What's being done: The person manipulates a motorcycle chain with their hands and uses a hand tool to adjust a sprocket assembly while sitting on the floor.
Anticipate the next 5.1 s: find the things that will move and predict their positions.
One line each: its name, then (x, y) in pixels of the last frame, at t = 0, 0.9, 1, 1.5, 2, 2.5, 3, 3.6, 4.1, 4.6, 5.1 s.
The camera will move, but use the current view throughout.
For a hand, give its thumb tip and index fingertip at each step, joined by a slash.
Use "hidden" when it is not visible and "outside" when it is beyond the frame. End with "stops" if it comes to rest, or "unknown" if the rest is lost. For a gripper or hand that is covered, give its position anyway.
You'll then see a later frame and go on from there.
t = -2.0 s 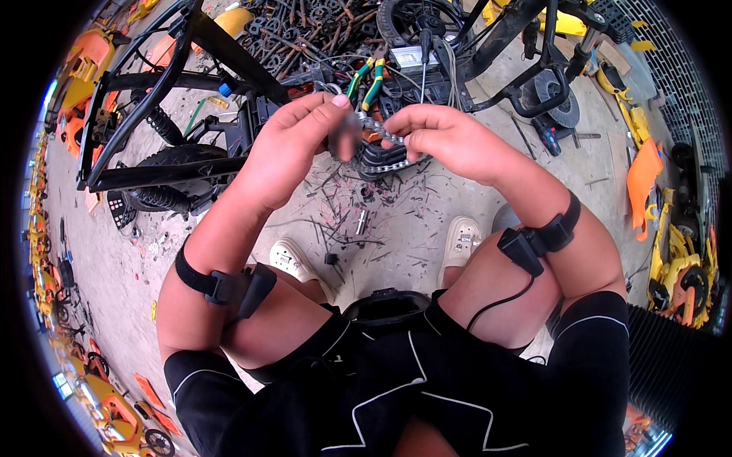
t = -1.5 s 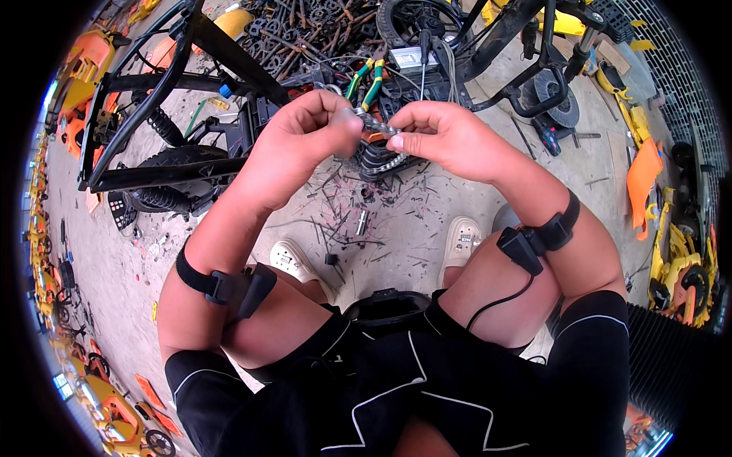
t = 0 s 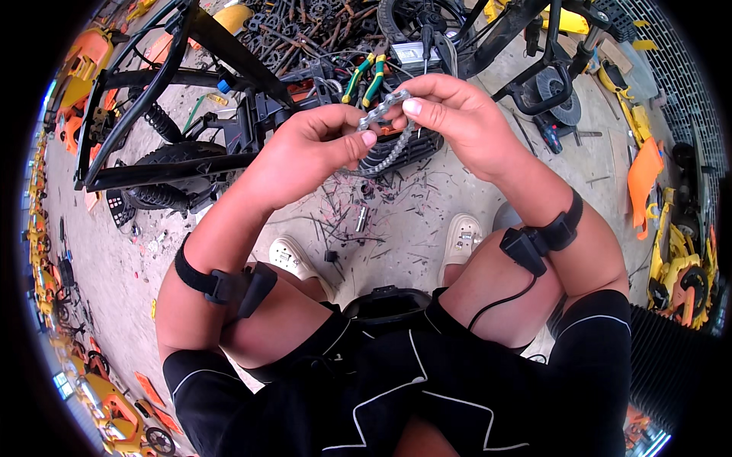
silver roller chain loop: (387, 131) (391, 136) (394, 143) (420, 205) (460, 186) (502, 194) (482, 280) (462, 293) (351, 152) (312, 126) (309, 129)
left hand: (373, 139)/(376, 135) (366, 118)/(388, 129) (369, 118)/(390, 131) (413, 130)/(423, 134) (411, 83)/(426, 97) (487, 120)/(484, 158) (464, 314)/(474, 232) (422, 338)/(472, 237) (264, 174)/(310, 100) (282, 109)/(318, 90) (309, 89)/(335, 82)
right hand: (407, 105)/(390, 99) (403, 133)/(392, 115) (406, 134)/(396, 120) (445, 143)/(424, 154) (510, 169)/(475, 191) (586, 113)/(557, 114) (554, 163)/(495, 172) (494, 226)/(459, 219) (302, 82)/(313, 83) (307, 56)/(309, 85) (321, 74)/(315, 94)

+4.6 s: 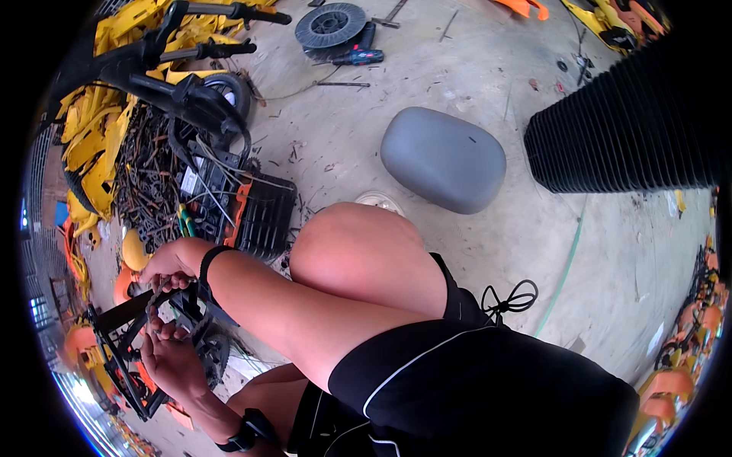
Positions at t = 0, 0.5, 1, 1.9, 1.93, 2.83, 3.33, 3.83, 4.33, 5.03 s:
silver roller chain loop: (174, 311) (181, 306) (190, 300) (188, 302) (188, 303) (163, 301) (154, 305) (177, 318) (198, 331) (208, 312)
long black-handled screwdriver: (206, 186) (206, 186) (206, 186) (206, 186) (206, 186) (265, 193) (294, 196) (328, 116) (282, 139) (265, 140)
left hand: (145, 337)/(150, 307) (144, 317)/(152, 292) (152, 316)/(160, 290) (153, 324)/(160, 296) (153, 323)/(161, 297) (154, 316)/(158, 288) (160, 320)/(164, 288) (172, 330)/(175, 303) (168, 346)/(176, 321) (175, 327)/(186, 310)
right hand: (144, 282)/(159, 291) (167, 264)/(178, 275) (219, 263)/(223, 261) (212, 196)/(214, 194) (212, 196)/(214, 193) (155, 177)/(161, 168) (272, 209)/(273, 203) (320, 103)/(323, 105) (277, 134)/(285, 129) (256, 139)/(267, 137)

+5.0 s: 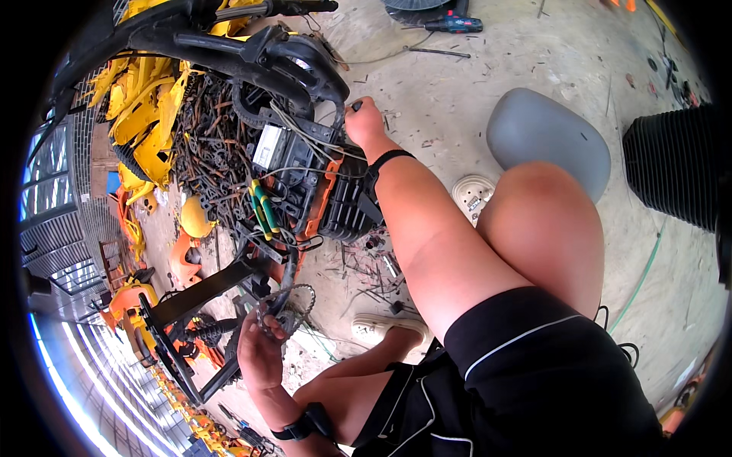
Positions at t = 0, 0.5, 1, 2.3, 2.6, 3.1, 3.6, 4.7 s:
silver roller chain loop: (287, 308) (290, 314) (292, 316) (288, 312) (287, 314) (286, 328) (283, 336) (171, 373)
long black-handled screwdriver: (352, 109) (352, 111) hidden hidden hidden (362, 142) (365, 149) hidden
left hand: (247, 327)/(260, 304) (252, 333)/(263, 311) (256, 337)/(268, 316) (258, 327)/(268, 310) (261, 334)/(269, 316) (261, 353)/(267, 335) (253, 362)/(258, 339) (160, 367)/(154, 357)
right hand: (344, 107)/(356, 105) (347, 110)/(362, 107) (356, 143)/(358, 140) (363, 146)/(364, 144) (368, 146)/(369, 143) (370, 143)/(373, 144) (372, 146)/(380, 139) (363, 158)/(364, 161)

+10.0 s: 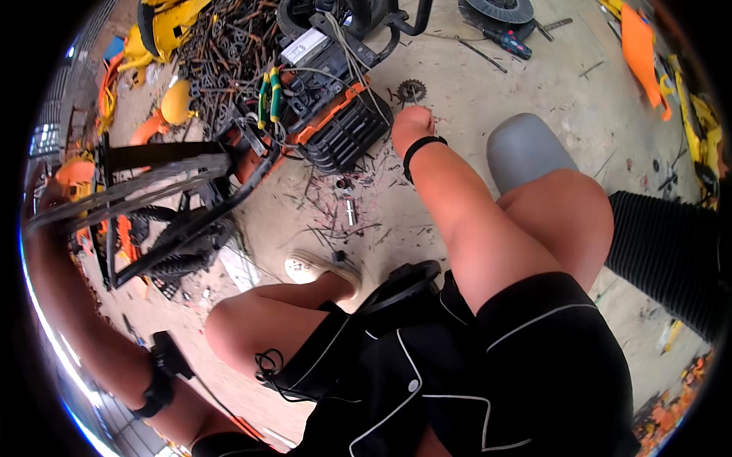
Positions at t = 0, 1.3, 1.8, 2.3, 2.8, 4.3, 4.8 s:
silver roller chain loop: (132, 190) (206, 228) (213, 218) (213, 225) (213, 224) (204, 214) (182, 210)
long black-handled screwdriver: hidden (411, 173) (395, 180) (389, 183) (392, 200) (382, 168) (312, 125)
small dark metal sprocket: (411, 91) (411, 91) (411, 91) (411, 91) (373, 210) (359, 170) (357, 108)
right hand: (415, 133)/(418, 123) (439, 145)/(435, 148) (416, 146)/(416, 149) (413, 151)/(415, 152) (421, 187)/(421, 184) (412, 164)/(407, 172) (353, 124)/(356, 126)

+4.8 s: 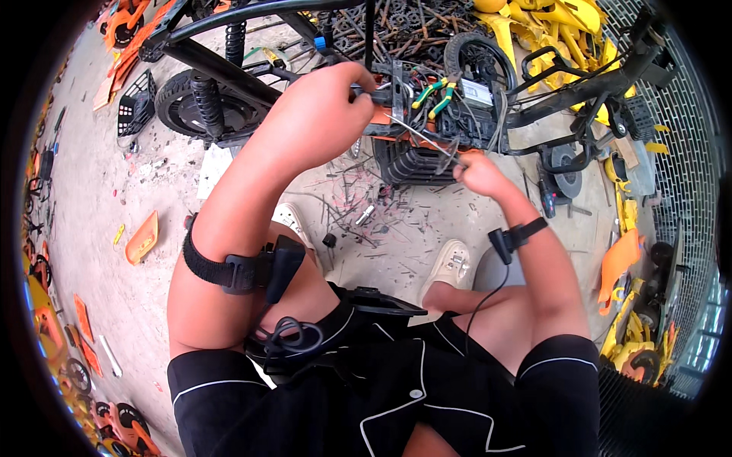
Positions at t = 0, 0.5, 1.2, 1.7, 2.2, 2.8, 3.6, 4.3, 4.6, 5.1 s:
silver roller chain loop: (372, 96) (367, 92) (404, 102) (451, 125) (451, 125) (442, 121) (445, 115) (445, 120) (433, 117) (445, 106)
long black-handled screwdriver: (432, 142) (488, 140) (422, 142) (439, 148) (438, 143) (432, 138) (434, 134) (432, 139) (429, 142) (397, 84)
small dark metal sprocket: (447, 157) (558, 155) (470, 143) (457, 139) (449, 135) (441, 132) (438, 126) (435, 131) (419, 135) (422, 124)
left hand: (361, 100)/(360, 87) (375, 86)/(366, 52) (421, 61)/(393, 44) (478, 96)/(443, 75) (481, 99)/(446, 75) (476, 101)/(439, 74) (471, 83)/(433, 62) (472, 89)/(440, 69) (459, 103)/(438, 80) (441, 131)/(458, 87)
right hand: (461, 172)/(458, 174) (513, 176)/(514, 180) (459, 166)/(454, 169) (456, 159)/(443, 147) (453, 157)/(448, 155) (447, 152)/(444, 151) (444, 146)/(442, 143) (445, 152)/(442, 151) (443, 154)/(439, 148) (438, 140)/(438, 141)

